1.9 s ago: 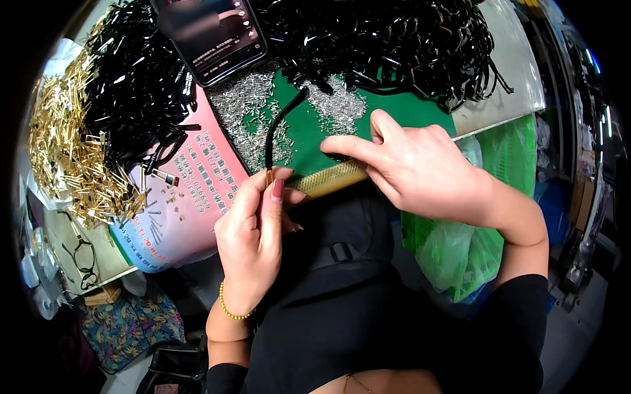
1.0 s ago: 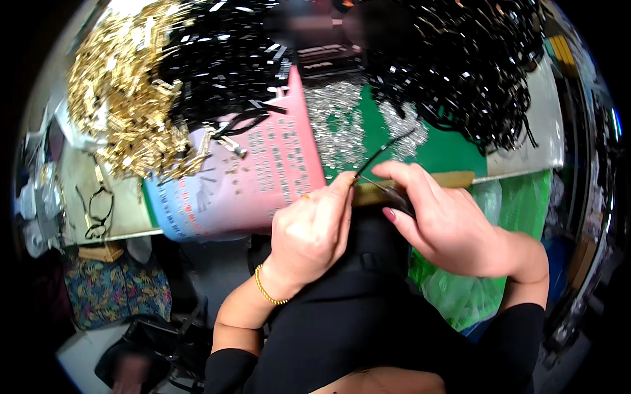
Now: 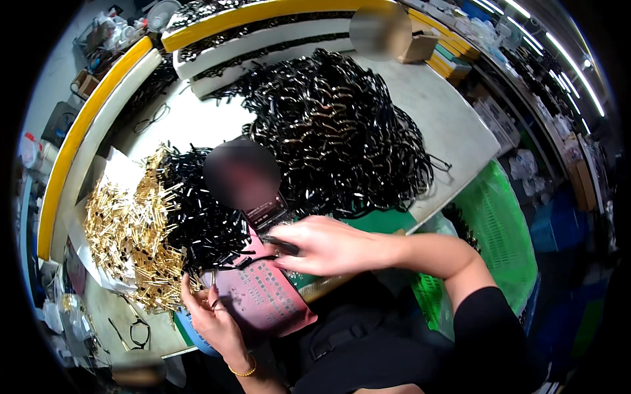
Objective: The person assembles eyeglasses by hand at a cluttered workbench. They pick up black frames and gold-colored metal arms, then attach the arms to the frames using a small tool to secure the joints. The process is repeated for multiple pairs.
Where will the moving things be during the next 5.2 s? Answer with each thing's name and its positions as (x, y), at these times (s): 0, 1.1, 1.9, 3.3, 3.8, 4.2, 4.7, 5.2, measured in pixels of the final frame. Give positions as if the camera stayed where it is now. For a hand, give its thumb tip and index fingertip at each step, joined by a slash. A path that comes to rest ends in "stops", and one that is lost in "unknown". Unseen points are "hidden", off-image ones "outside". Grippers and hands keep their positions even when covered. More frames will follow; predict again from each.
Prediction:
black electric screwdriver: (286, 246) (373, 257) (392, 251) (396, 288) (419, 136) (422, 146) (417, 123) (313, 309)
black and gold temple arm: (214, 286) (341, 337) (334, 320) (341, 322) (242, 316) (238, 325) (237, 327) (266, 331)
black and gold temple arm: (258, 259) (362, 255) (319, 246) (318, 253) (223, 271) (202, 277) (206, 275) (225, 280)
black eyeglass frame: hidden hidden hidden hidden hidden hidden (408, 122) (278, 302)
left hand: (209, 289)/(198, 281) (342, 292)/(341, 280) (322, 268)/(323, 255) (314, 282)/(311, 263) (241, 282)/(236, 268) (239, 287)/(227, 269) (241, 286)/(231, 267) (251, 294)/(249, 281)
right hand: (284, 263)/(280, 250) (346, 265)/(349, 262) (386, 254)/(365, 247) (348, 278)/(335, 268) (396, 134)/(403, 147) (403, 113)/(402, 119) (417, 115)/(416, 105) (321, 310)/(303, 297)

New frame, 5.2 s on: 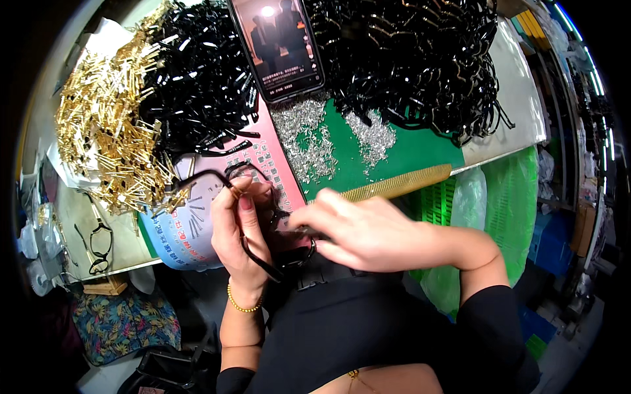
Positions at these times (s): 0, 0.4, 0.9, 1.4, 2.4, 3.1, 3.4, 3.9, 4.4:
black electric screwdriver: (320, 234) (391, 188) (390, 185) (384, 181) hidden (345, 186) (351, 182) (370, 182) (386, 182)
black and gold temple arm: (252, 256) (290, 253) (315, 243) (192, 157) (303, 197) (287, 171) (288, 171) (229, 154) (170, 222)
black and gold temple arm: (207, 173) (299, 179) (319, 164) (171, 128) (255, 194) (263, 133) (267, 136) (206, 107) (172, 110)
black eyeglass frame: (276, 217) (267, 194) (267, 194) (271, 197) (291, 243) (297, 246) (299, 245) (277, 191) (261, 183)
left hand: (240, 198)/(241, 179) (292, 196)/(301, 195) (301, 186)/(311, 174) (221, 146)/(218, 129) (259, 190)/(276, 179) (273, 188)/(276, 173) (273, 189)/(278, 172) (240, 139)/(237, 111) (183, 217)/(180, 198)
right hand: (330, 238)/(311, 214) (384, 202)/(350, 180) (384, 202)/(349, 177) (376, 195)/(341, 171) (353, 207)/(305, 194) (345, 201)/(296, 186) (335, 192)/(302, 175) (364, 183)/(335, 161) (388, 194)/(343, 174)

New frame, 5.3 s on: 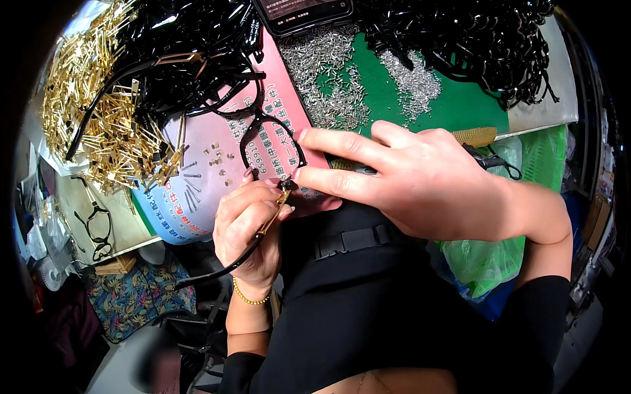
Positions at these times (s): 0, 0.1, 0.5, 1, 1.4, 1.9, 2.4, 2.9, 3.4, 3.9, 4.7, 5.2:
black electric screwdriver: (414, 163) (417, 159) (427, 151) (429, 151) (428, 152) (428, 146) (410, 160) (421, 151) (459, 165) (497, 119) (507, 119) (469, 124)
black and gold temple arm: (245, 256) (246, 256) (255, 260) (274, 307) (251, 273) (265, 275) (216, 267) (78, 219) stops
black and gold temple arm: (123, 72) (123, 73) (128, 69) (124, 78) (127, 71) (135, 61) (138, 264) (80, 190) stops
black eyeglass frame: (256, 118) (256, 118) (259, 116) (261, 119) (263, 114) (268, 109) (153, 272) (91, 243) (95, 232) stops
black and gold temple arm: hidden hidden hidden hidden hidden hidden hidden hidden hidden (447, 67) (482, 106) (445, 112)
left hand: (283, 200)/(271, 204) (283, 199)/(273, 202) (288, 205)/(281, 207) (294, 207)/(287, 205) (282, 201)/(275, 189) (283, 200)/(277, 201) (134, 261)/(125, 247) (85, 198)/(77, 198) (113, 169)/(116, 171) (104, 147)/(90, 144) (99, 128)/(98, 114) (100, 119)/(102, 114)
right hand: (379, 178)/(313, 173) (380, 180)/(314, 174) (380, 181)/(310, 175) (375, 179)/(311, 178) (379, 183)/(310, 176) (349, 176)/(315, 164) (385, 154)/(369, 147) (419, 126)/(392, 139) (438, 158)/(431, 143) (458, 103)/(453, 79) (474, 118)/(486, 112) (443, 132)/(440, 116)

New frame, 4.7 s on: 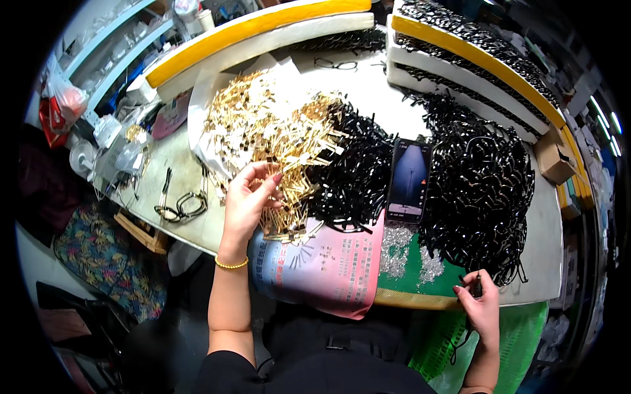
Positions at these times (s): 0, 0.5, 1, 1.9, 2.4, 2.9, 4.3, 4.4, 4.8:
black electric screwdriver: (476, 291) (454, 294) (455, 296) (432, 310) (432, 322) (436, 300) (436, 324) (433, 315) (416, 290)
black and gold temple arm: (463, 283) (442, 284) (443, 289) (409, 302) (404, 316) (390, 268) (413, 271) (413, 272) (335, 263)
left hand: (273, 176)/(272, 165) (274, 171)/(272, 168) (259, 183)/(267, 178) (370, 286)/(375, 282) (378, 315)/(384, 314) (379, 294)/(382, 284) (391, 292)/(401, 277) (388, 292)/(398, 276) (318, 261)/(322, 255)
right hand: (457, 289)/(465, 286) (436, 295)/(438, 287) (438, 297)/(441, 290) (409, 310)/(404, 294) (408, 323)/(406, 313) (435, 304)/(432, 286) (416, 309)/(412, 296) (414, 308)/(413, 290) (371, 240)/(372, 227)

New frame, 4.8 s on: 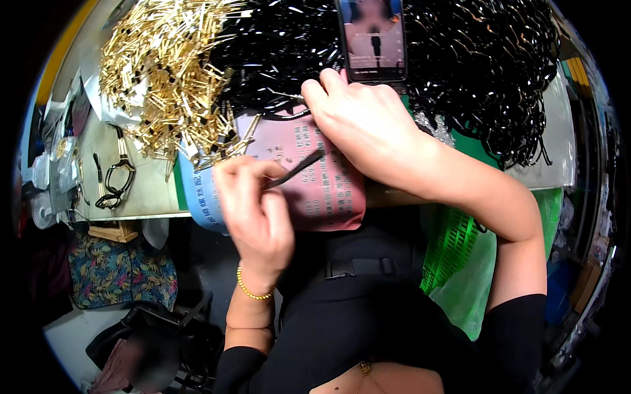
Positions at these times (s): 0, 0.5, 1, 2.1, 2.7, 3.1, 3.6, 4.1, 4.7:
black electric screwdriver: (425, 184) (380, 139) (466, 184) (461, 203) (457, 193) (451, 190) (454, 228) (415, 205) (541, 134)
black and gold temple arm: (294, 170) (252, 150) (248, 128) (393, 229) (387, 167) (367, 169) (367, 169) (370, 186) (283, 158)
black and gold temple arm: (291, 110) (322, 124) (430, 159) (444, 188) (398, 132) (384, 136) (387, 133) (375, 152) (277, 114)
left hand: (268, 176)/(271, 164) (227, 155)/(236, 132) (226, 126)/(226, 116) (395, 223)/(409, 210) (395, 188)/(403, 175) (378, 187)/(386, 178) (377, 187)/(386, 171) (350, 194)/(365, 163) (302, 153)/(307, 134)
right hand: (339, 120)/(334, 101) (350, 139)/(346, 127) (428, 189)/(433, 184) (430, 197)/(433, 192) (452, 197)/(434, 170) (450, 196)/(431, 171) (429, 200)/(404, 168) (413, 211)/(412, 167) (534, 127)/(538, 123)

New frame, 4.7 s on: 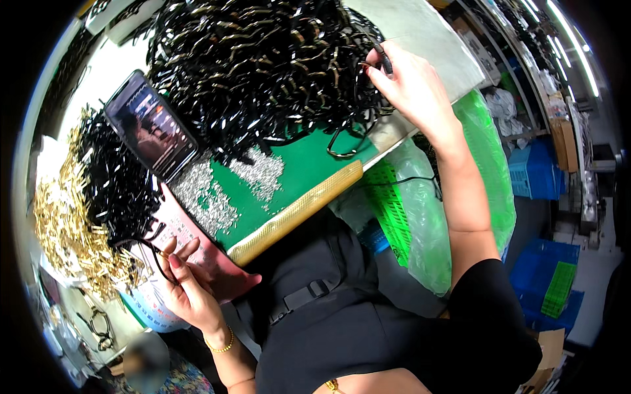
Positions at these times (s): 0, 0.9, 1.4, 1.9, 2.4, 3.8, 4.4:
black electric screwdriver: (386, 67) (235, 213) (290, 204) (285, 206) (281, 221) (276, 214) (287, 208)
black and gold temple arm: (163, 268) (219, 276) (141, 288) (178, 255) (221, 247) (210, 250) (127, 266)
black and gold temple arm: (140, 241) (226, 266) (114, 276) (149, 230) (185, 250) (176, 220) (118, 206)
black eyeglass frame: (357, 118) (212, 263) (212, 263) (231, 288) (231, 290) (226, 295) (185, 252)
left hand: (169, 258)/(171, 237) (208, 275)/(213, 256) (147, 269)/(146, 252) (181, 242)/(180, 230) (196, 253)/(201, 242) (201, 258)/(197, 237) (118, 243)/(107, 221)
right hand: (372, 68)/(378, 59) (231, 217)/(214, 194) (297, 218)/(254, 213) (292, 221)/(239, 217) (271, 239)/(222, 243) (250, 240)/(220, 229) (289, 221)/(248, 218)

